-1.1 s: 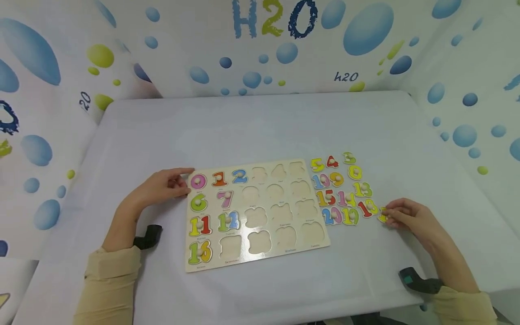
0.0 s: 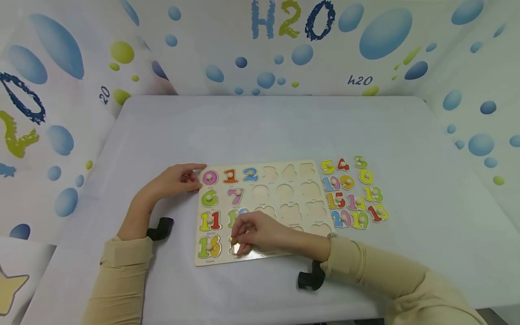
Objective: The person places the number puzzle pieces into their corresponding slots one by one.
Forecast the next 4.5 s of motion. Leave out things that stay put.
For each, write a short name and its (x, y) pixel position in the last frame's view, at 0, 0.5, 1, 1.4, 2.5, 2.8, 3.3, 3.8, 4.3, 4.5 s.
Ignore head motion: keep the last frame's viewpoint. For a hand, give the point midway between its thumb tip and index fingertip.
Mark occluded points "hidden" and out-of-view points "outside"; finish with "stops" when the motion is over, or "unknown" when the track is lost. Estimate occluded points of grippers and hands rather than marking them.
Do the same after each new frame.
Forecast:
green number 3 piece: (361, 162) (361, 162) (361, 162) (361, 162) (361, 162) (361, 163) (318, 164) (260, 191) (260, 189) (268, 173)
right hand: (229, 239) (228, 241) (231, 240) (258, 207) (354, 158) (358, 158) (316, 160) (259, 186) (257, 183) (264, 170)

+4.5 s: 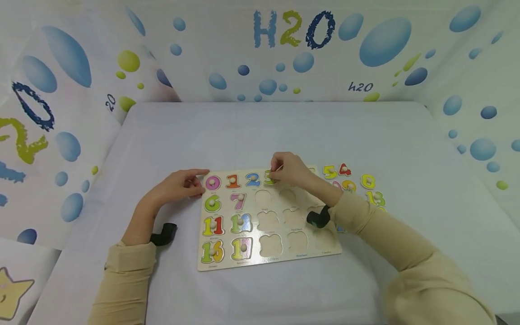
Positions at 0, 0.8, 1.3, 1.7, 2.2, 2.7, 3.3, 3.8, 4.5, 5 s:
yellow number 8 piece: (368, 181) (368, 181) (368, 181) (368, 181) (366, 176) (278, 187) (262, 197) stops
right hand: (266, 175) (265, 175) (317, 155) (361, 177) (358, 173) (274, 184) (256, 195) (255, 197) (350, 169) (365, 194)

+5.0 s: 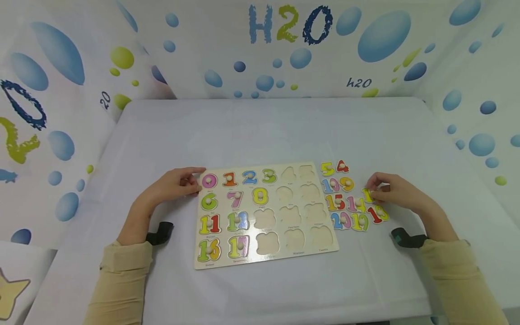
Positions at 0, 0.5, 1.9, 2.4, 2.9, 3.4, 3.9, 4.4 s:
yellow and green number 13 piece: (372, 195) (314, 185) (264, 218) stops
red and yellow number 18 piece: (378, 214) (378, 214) (378, 214) (377, 214) (362, 192) (267, 239) (267, 243) (268, 244)
right hand: (362, 191) (306, 184) (338, 190) (368, 210) (344, 194) (263, 234) (258, 240) (296, 186)

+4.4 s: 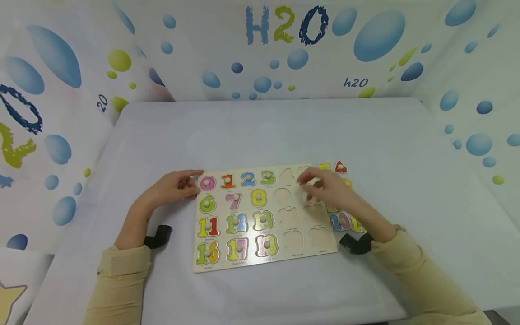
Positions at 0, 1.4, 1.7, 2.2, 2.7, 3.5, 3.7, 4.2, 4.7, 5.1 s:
red number 4 piece: (340, 167) (294, 166) (287, 175) stops
orange number 9 piece: (347, 183) (347, 183) (347, 183) (346, 184) (346, 184) (289, 188) (283, 194) stops
right hand: (294, 187) (287, 163) (276, 172) (285, 164) (335, 182) (285, 187) (277, 193) (276, 195) (276, 194) (281, 190)

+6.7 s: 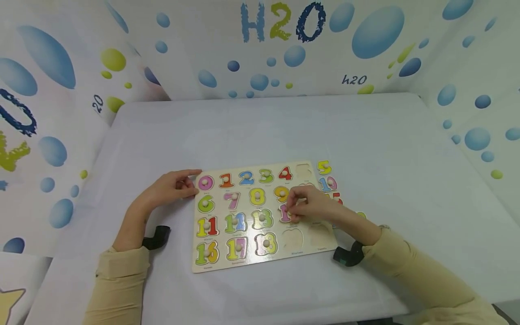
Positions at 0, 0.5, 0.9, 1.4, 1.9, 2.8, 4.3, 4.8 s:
yellow and green number 19 piece: (361, 216) (361, 216) (361, 216) (358, 219) (360, 218) (296, 225) (293, 238) (293, 238)
right hand: (284, 210) (278, 215) (324, 203) (350, 220) (353, 221) (291, 220) (328, 212) (335, 219)

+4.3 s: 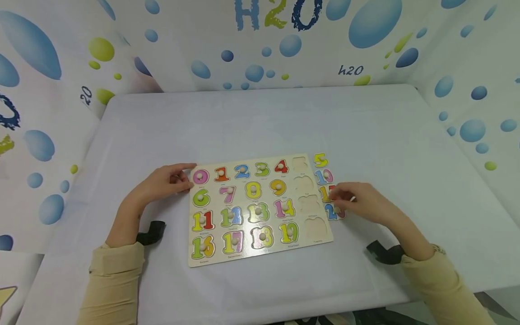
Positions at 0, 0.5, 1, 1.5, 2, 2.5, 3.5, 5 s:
blue and pink number 20 piece: (334, 211) (335, 211) (331, 209) (316, 227) stops
orange and red number 15 piece: (328, 193) (328, 193) (328, 193) (328, 193) (328, 193) (328, 194) (327, 197) (309, 204)
right hand: (324, 206) (331, 212) (328, 212) (309, 224) (315, 214) (323, 192) (320, 195) (317, 172)

